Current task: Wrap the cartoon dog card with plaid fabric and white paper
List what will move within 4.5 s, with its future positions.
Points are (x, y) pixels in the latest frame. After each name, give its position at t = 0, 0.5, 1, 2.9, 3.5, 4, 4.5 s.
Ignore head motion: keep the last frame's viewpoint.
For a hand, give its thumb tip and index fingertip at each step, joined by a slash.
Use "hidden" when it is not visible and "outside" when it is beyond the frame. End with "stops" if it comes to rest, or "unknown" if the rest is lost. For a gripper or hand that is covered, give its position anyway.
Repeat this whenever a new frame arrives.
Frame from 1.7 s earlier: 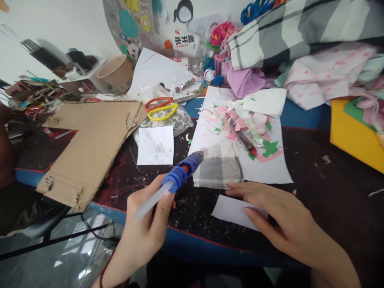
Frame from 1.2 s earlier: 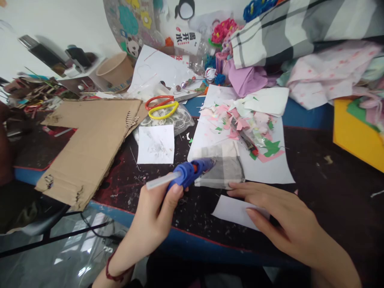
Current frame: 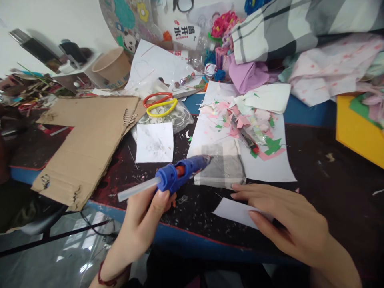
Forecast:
blue hot glue gun: (180, 172) (180, 169) (186, 184) hidden (172, 174) (190, 160) (177, 162)
cartoon dog card: (240, 213) (241, 213) (240, 213) (241, 214) (254, 216) (280, 164) (256, 162)
left hand: (165, 189)/(173, 196) (170, 183)/(175, 193) (165, 197)/(171, 201) unknown
right hand: (249, 211)/(244, 211) (251, 211)/(245, 213) (251, 210)/(245, 212) (251, 209)/(245, 211) (269, 212)/(269, 218) (290, 174)/(293, 169) (278, 179)/(270, 169)

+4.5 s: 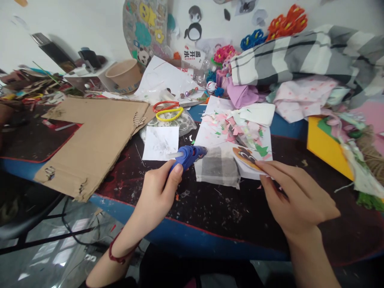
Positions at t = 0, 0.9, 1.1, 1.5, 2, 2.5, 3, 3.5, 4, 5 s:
blue hot glue gun: (188, 156) (194, 167) (199, 173) (192, 174) (177, 174) (156, 160) stops
cartoon dog card: (248, 160) (272, 153) (269, 153) (264, 153) (262, 153) (227, 162) (214, 163) (216, 156) (215, 162) (215, 162)
left hand: (183, 166)/(180, 182) (184, 177)/(179, 196) (188, 181)/(181, 201) (182, 184)/(174, 203) (162, 187)/(167, 181) (149, 169)/(148, 153) (195, 192)/(205, 178) (198, 183)/(206, 171) (198, 191)/(205, 178) (197, 184)/(203, 173)
right hand: (265, 175)/(258, 164) (283, 170)/(283, 157) (281, 169)/(281, 157) (279, 170)/(278, 157) (275, 168)/(275, 157) (246, 178)/(238, 166) (236, 185)/(228, 174) (239, 180)/(230, 167) (237, 191)/(226, 177) (250, 190)/(233, 176)

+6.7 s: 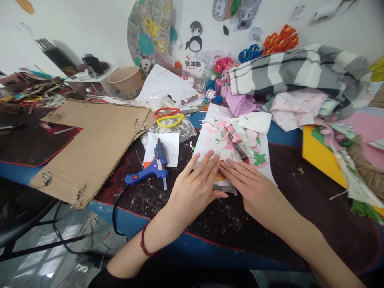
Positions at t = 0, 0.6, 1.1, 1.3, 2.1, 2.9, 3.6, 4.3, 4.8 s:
cartoon dog card: (220, 172) (217, 166) (215, 169) (215, 169) (219, 169) (221, 170) (229, 131) (229, 140) (221, 141)
grey plaid fabric piece: (223, 186) (223, 186) (223, 186) (223, 186) (223, 186) (223, 186) (236, 167) (236, 142) (233, 145)
left hand: (228, 195)/(221, 162) (224, 200)/(217, 168) (222, 203)/(216, 175) (220, 195)/(212, 169) (220, 185)/(220, 170) (216, 178)/(215, 174) (202, 155)/(227, 140) (225, 160)/(235, 139) (216, 155)/(225, 141)
right hand: (246, 185)/(222, 167) (243, 192)/(216, 173) (247, 194)/(220, 178) (249, 191)/(222, 176) (244, 182)/(222, 165) (247, 179)/(222, 165) (250, 135)/(242, 141) (236, 151)/(234, 150) (237, 153)/(236, 145)

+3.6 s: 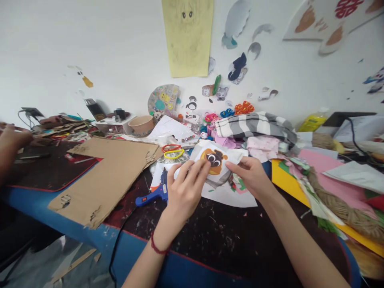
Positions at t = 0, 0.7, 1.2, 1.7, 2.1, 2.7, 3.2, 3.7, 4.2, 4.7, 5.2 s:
blue hot glue gun: (160, 191) (160, 191) (160, 191) (160, 191) (160, 191) (160, 191) (164, 187) (164, 189) (153, 187) (153, 213) (160, 207)
cartoon dog card: (214, 161) (215, 166) (211, 167) (217, 165) (213, 168) (217, 173) (220, 165) (181, 160) (176, 168) (178, 161) (175, 164)
grey plaid fabric piece: (217, 179) (218, 167) (217, 169) (221, 170) (218, 173) (223, 182) (205, 164) (172, 168) (166, 177) (175, 173) (175, 176)
left hand: (199, 175)/(212, 165) (214, 179)/(217, 166) (208, 176)/(213, 167) (213, 177)/(218, 166) (209, 175)/(215, 166) (213, 180)/(226, 179) (167, 189)/(166, 178) (156, 196)/(155, 185) (142, 195)/(143, 183) (140, 222)/(146, 209) (148, 216)/(155, 205)
right hand: (226, 163)/(224, 167) (221, 174)/(219, 173) (222, 176)/(220, 170) (219, 177)/(221, 177) (219, 177)/(220, 181) (226, 166)/(216, 171) (225, 167)/(219, 165) (182, 162)/(183, 162) (179, 168)/(177, 168) (184, 162)/(181, 161) (181, 165)/(178, 165)

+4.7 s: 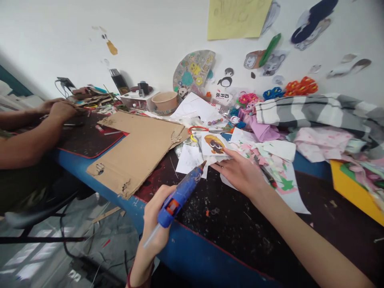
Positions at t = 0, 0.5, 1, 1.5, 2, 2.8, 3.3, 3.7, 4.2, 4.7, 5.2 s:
blue hot glue gun: (181, 195) (188, 190) (187, 189) (183, 185) (187, 170) (190, 172) stops
cartoon dog card: (214, 145) (213, 148) (211, 149) (213, 146) (227, 142) (248, 173) (248, 178) stops
grey plaid fabric piece: (212, 159) (214, 163) (213, 163) (211, 161) (220, 151) (247, 190) (249, 192) (249, 192) (250, 191) stops
left hand: (173, 206)/(179, 193) (181, 200)/(188, 190) (180, 199)/(187, 190) (176, 198)/(182, 188) (180, 180)/(181, 169) (240, 195)/(246, 176) (243, 195)/(249, 185) (241, 195)/(248, 186) (241, 195)/(248, 187) (242, 196)/(249, 187) (246, 196)/(243, 187)
right hand: (222, 147)/(217, 146) (221, 151)/(215, 149) (219, 152)/(214, 151) (222, 150)/(216, 150) (232, 144)/(226, 141) (248, 178)/(251, 190) (260, 193)/(249, 181) (260, 195)/(251, 185) (266, 198)/(256, 187) (268, 199)/(258, 188) (299, 192)/(299, 189)

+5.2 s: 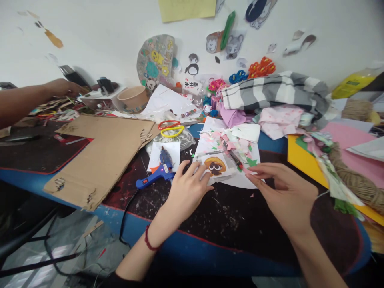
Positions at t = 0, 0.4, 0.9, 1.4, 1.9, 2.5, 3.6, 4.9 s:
cartoon dog card: (215, 166) (216, 161) (228, 152) (263, 107) (323, 21) (279, 44) (302, 29) (324, 6)
grey plaid fabric piece: (218, 178) (219, 168) (207, 152) (286, 68) outside outside outside outside
left hand: (212, 184)/(210, 176) (207, 172)/(211, 171) (225, 198)/(232, 190) (272, 100)/(250, 74) outside/(298, 27) outside/(268, 28) outside outside
right hand: (252, 172)/(251, 169) (243, 172)/(242, 181) (234, 159)/(241, 131) unknown

